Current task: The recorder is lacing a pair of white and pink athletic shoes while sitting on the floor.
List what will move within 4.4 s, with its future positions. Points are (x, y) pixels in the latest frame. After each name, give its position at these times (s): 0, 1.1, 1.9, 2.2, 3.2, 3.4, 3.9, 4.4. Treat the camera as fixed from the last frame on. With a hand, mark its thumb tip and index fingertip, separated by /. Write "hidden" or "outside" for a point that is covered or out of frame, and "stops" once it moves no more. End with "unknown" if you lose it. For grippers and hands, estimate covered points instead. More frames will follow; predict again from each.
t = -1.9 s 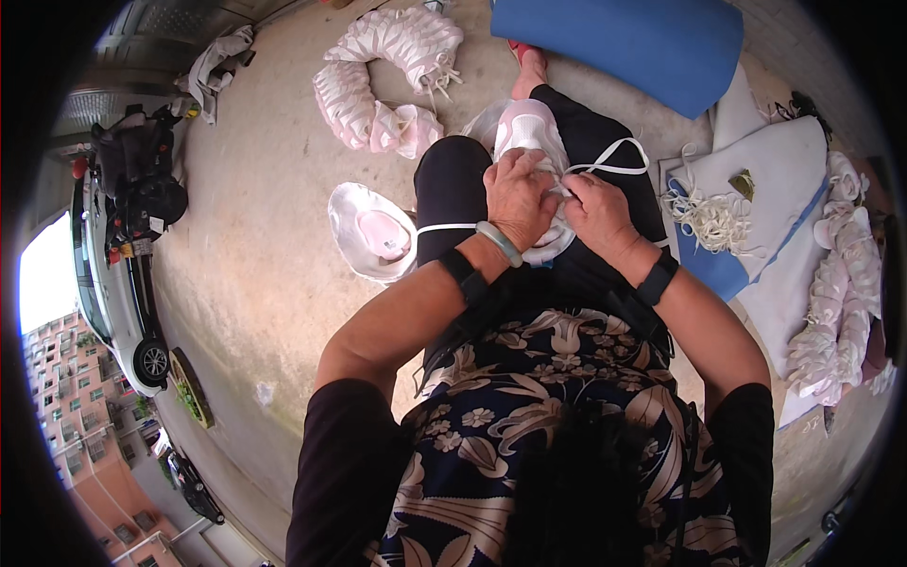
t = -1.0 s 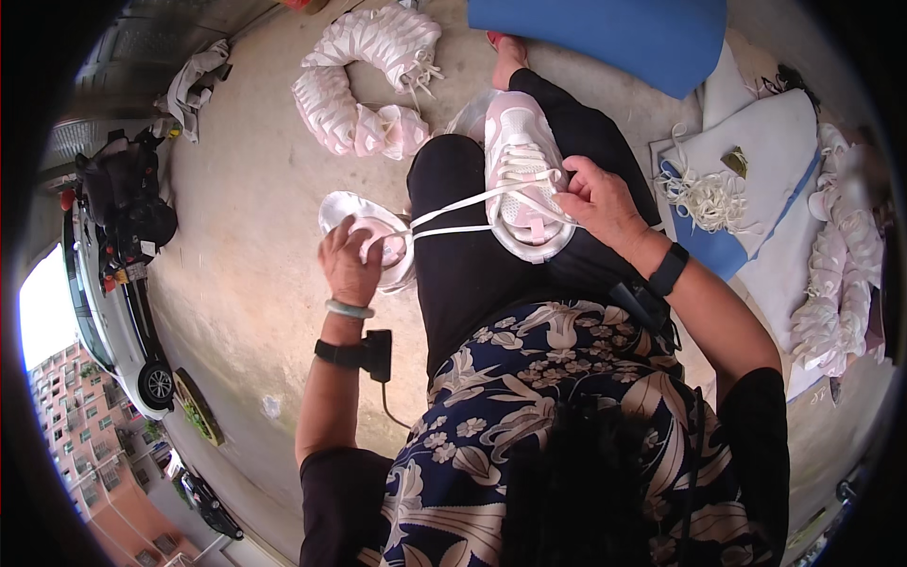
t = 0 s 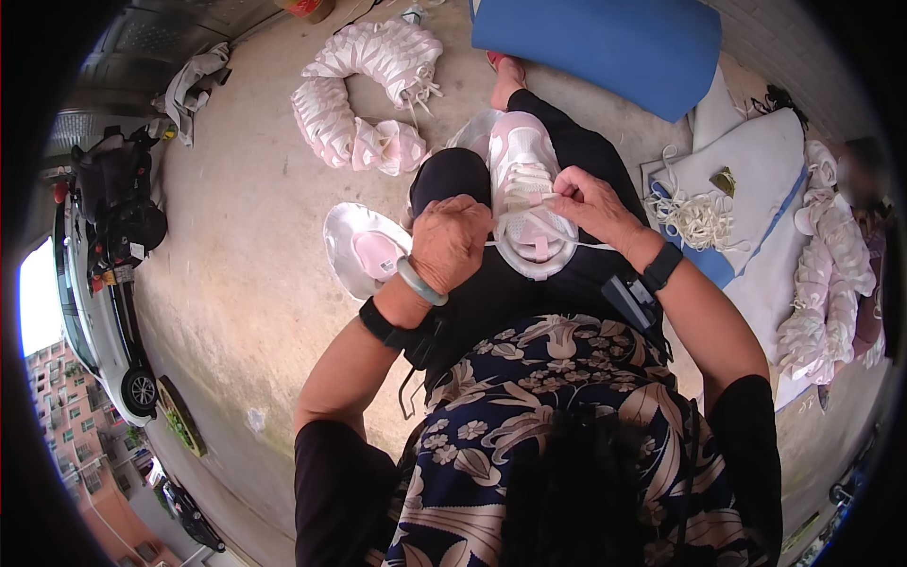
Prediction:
white and pink shoe upper: (530, 196) (531, 197) (529, 182) (524, 177) (525, 169) (532, 178) (527, 191) (527, 191)
white shoelace: (527, 204) (531, 209) (523, 201) (516, 199) (522, 210) (535, 171) (522, 202) (531, 203)
left hand: (482, 224)/(483, 223) (458, 227)/(464, 204) (571, 320)/(573, 323) (579, 306)/(585, 303) (535, 285)/(541, 271) (517, 276)/(527, 253) (371, 237)/(378, 223) (314, 258)/(308, 260)
right hand: (550, 201)/(558, 195) (620, 230)/(612, 222) (560, 214)/(556, 201) (553, 205)/(552, 197) (513, 184)/(508, 175) (571, 107)/(559, 101) (739, 207)/(736, 192) (727, 277)/(728, 279)

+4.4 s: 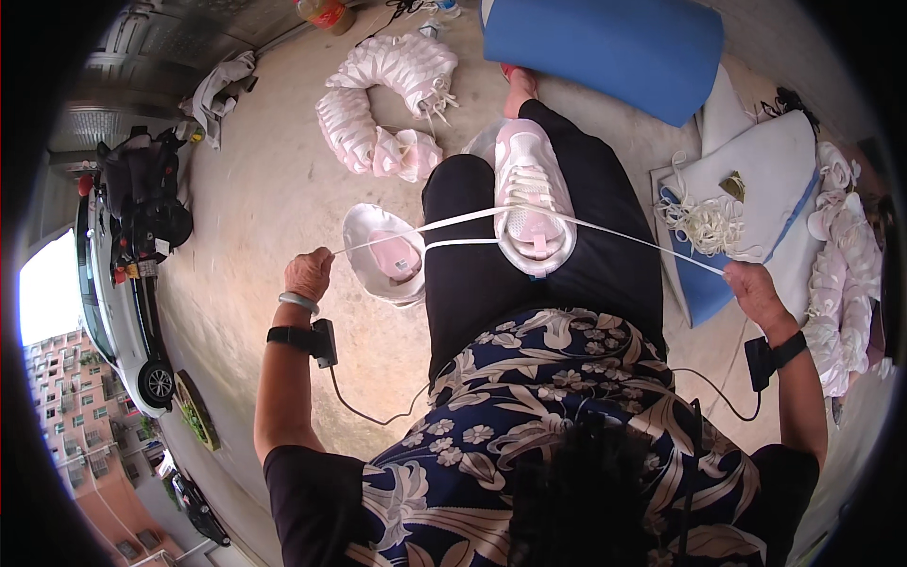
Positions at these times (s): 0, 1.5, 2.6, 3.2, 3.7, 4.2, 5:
white shoelace: (530, 204) (532, 200) (530, 203) (530, 202) (531, 199) (528, 188) (529, 186)
left hand: (332, 255)/(327, 257) (491, 211)/(497, 217) (495, 208)/(497, 219) (491, 210)/(495, 218) (496, 208)/(498, 221) stops
right hand: (729, 277)/(730, 279) (577, 203)/(576, 207) (576, 204)/(581, 203) (570, 204)/(572, 200) (566, 212)/(578, 207) (523, 226)/(518, 229) (521, 221)/(518, 227)

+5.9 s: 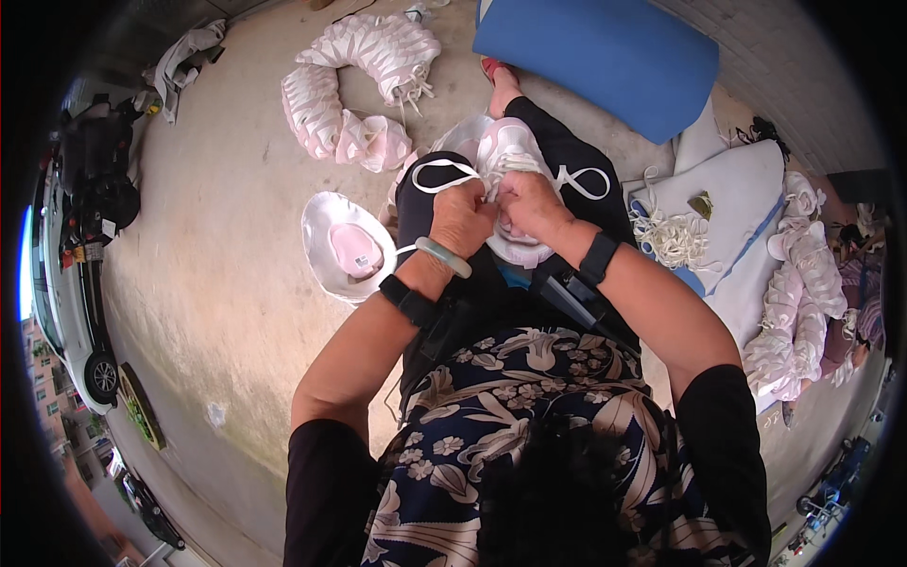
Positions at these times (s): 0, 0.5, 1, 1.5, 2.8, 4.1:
white shoelace: (514, 167) (526, 192) (521, 188) (517, 190) stops
left hand: (489, 204)/(483, 205) (491, 216)/(488, 213) (471, 187)/(473, 183) (493, 169)/(483, 175) (439, 238)/(448, 238) (468, 194)/(469, 180)
right hand: (501, 193)/(499, 200) (634, 255)/(636, 264) (618, 240)/(622, 227) (571, 216)/(574, 207) (558, 213)/(564, 193) (564, 162)/(551, 183)

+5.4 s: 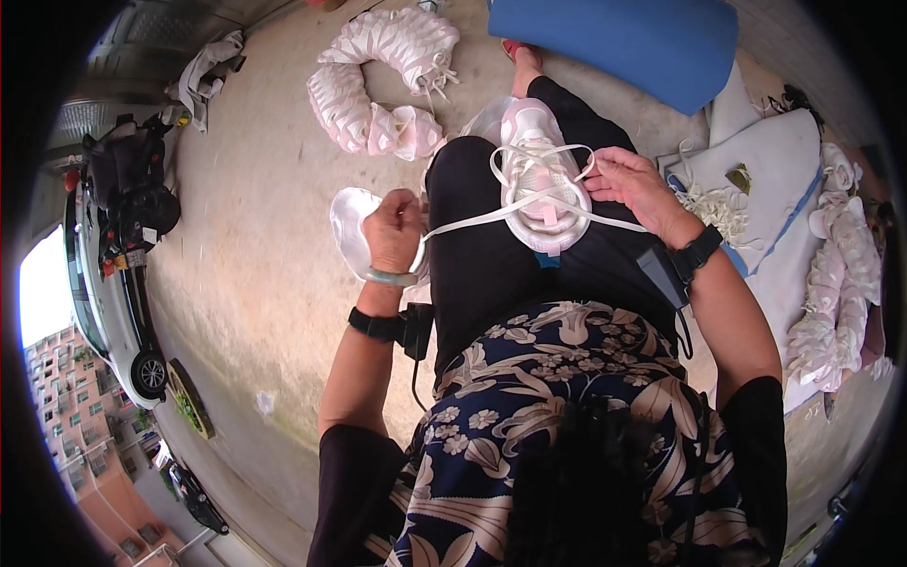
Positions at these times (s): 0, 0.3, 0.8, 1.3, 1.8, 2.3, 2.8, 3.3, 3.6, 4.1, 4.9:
white and pink shoe upper: (541, 176) (541, 176) (541, 176) (541, 176) (541, 176) (541, 175) (542, 175) (555, 154) stops
white shoelace: (540, 177) (538, 177) (512, 170) (501, 172) stops
white and pink shoe upper: (357, 230) (357, 230) (357, 230) (362, 233) (345, 226) (362, 158) (398, 150) (439, 166) (427, 171) (421, 167) (468, 168)
left hand: (412, 202)/(413, 197) (385, 227)/(386, 228) (363, 276)/(357, 288) (371, 268)/(354, 274) (349, 249)/(349, 259) (338, 179)/(341, 180) (363, 200)/(370, 185) (478, 236)/(455, 201) (420, 215)/(401, 183) (364, 159)/(372, 174) (408, 151)/(419, 146)
right hand: (600, 163)/(587, 164) (591, 168)/(582, 168) (628, 222)/(625, 214) (661, 196)/(659, 201) (616, 219)/(620, 210) (587, 202)/(606, 209) (587, 198)/(605, 203) (488, 263)/(476, 219) (482, 248)/(469, 226) (481, 220)/(462, 197) (503, 247)/(480, 209)

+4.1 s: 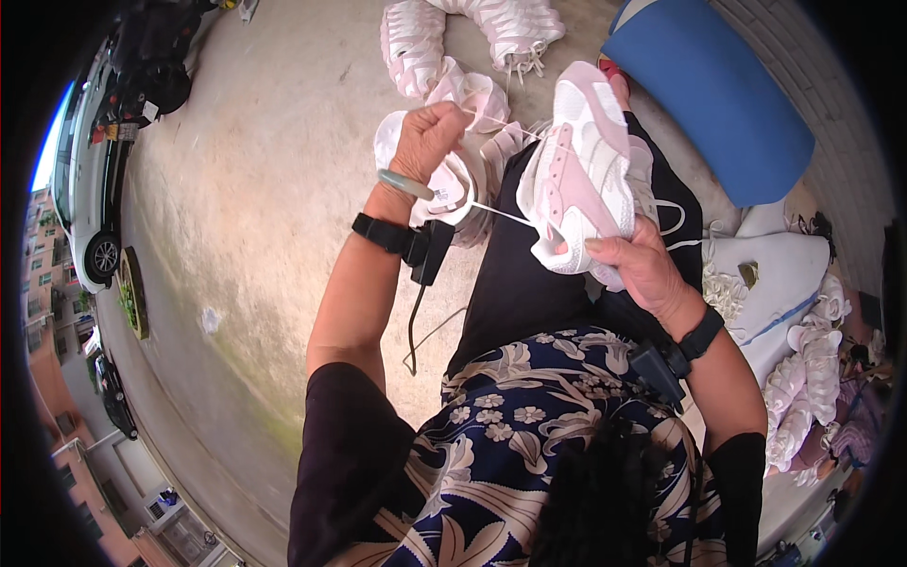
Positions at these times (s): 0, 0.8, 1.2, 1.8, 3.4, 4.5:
white and pink shoe upper: (581, 170) (637, 208) (614, 215) (644, 236) (627, 218) (621, 213)
left hand: (469, 115)/(470, 134) (517, 130)/(525, 129) (557, 234)/(559, 214) (580, 262)/(574, 237) (599, 243)/(610, 211) (542, 209)/(540, 214)
right hand: (594, 243)/(575, 209) (621, 285)/(598, 233) (616, 294)/(586, 244) (664, 297)/(660, 263) (627, 278)/(646, 235) (688, 293)/(694, 290)

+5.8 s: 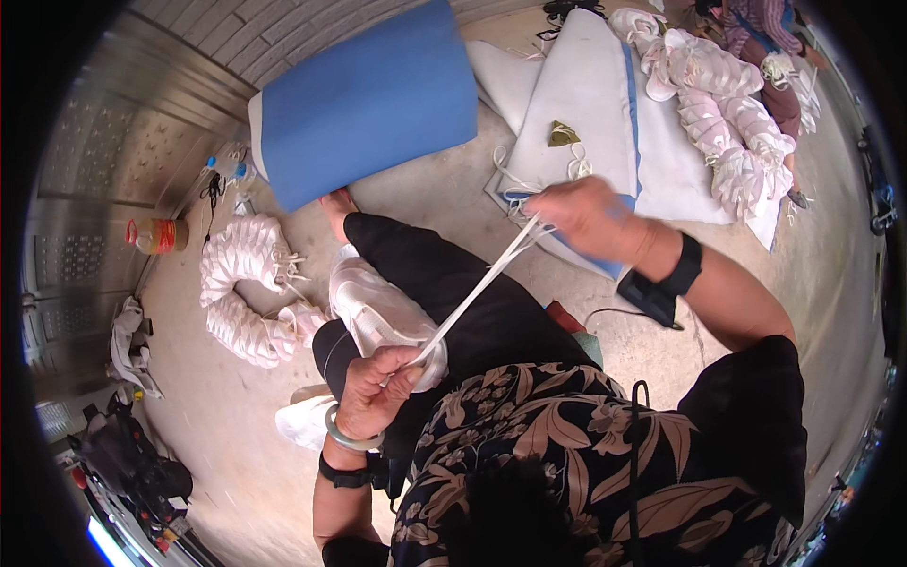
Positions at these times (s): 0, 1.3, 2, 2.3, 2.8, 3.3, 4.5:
white shoelace: (479, 288) (423, 324) (398, 338) (384, 327) (373, 308) stops
bundle of white shoelaces: (546, 206) (500, 229) stops
left hand: (420, 379)/(425, 359) (389, 377)/(390, 373) (384, 355)/(384, 353) (386, 340)/(381, 335) (371, 318)/(358, 322) (371, 317)/(360, 321) (371, 324)/(360, 314)
right hand: (548, 213)/(532, 211) (474, 282)/(470, 283) (415, 332)/(392, 316) (396, 323)/(385, 323) (384, 299)/(384, 297) stops

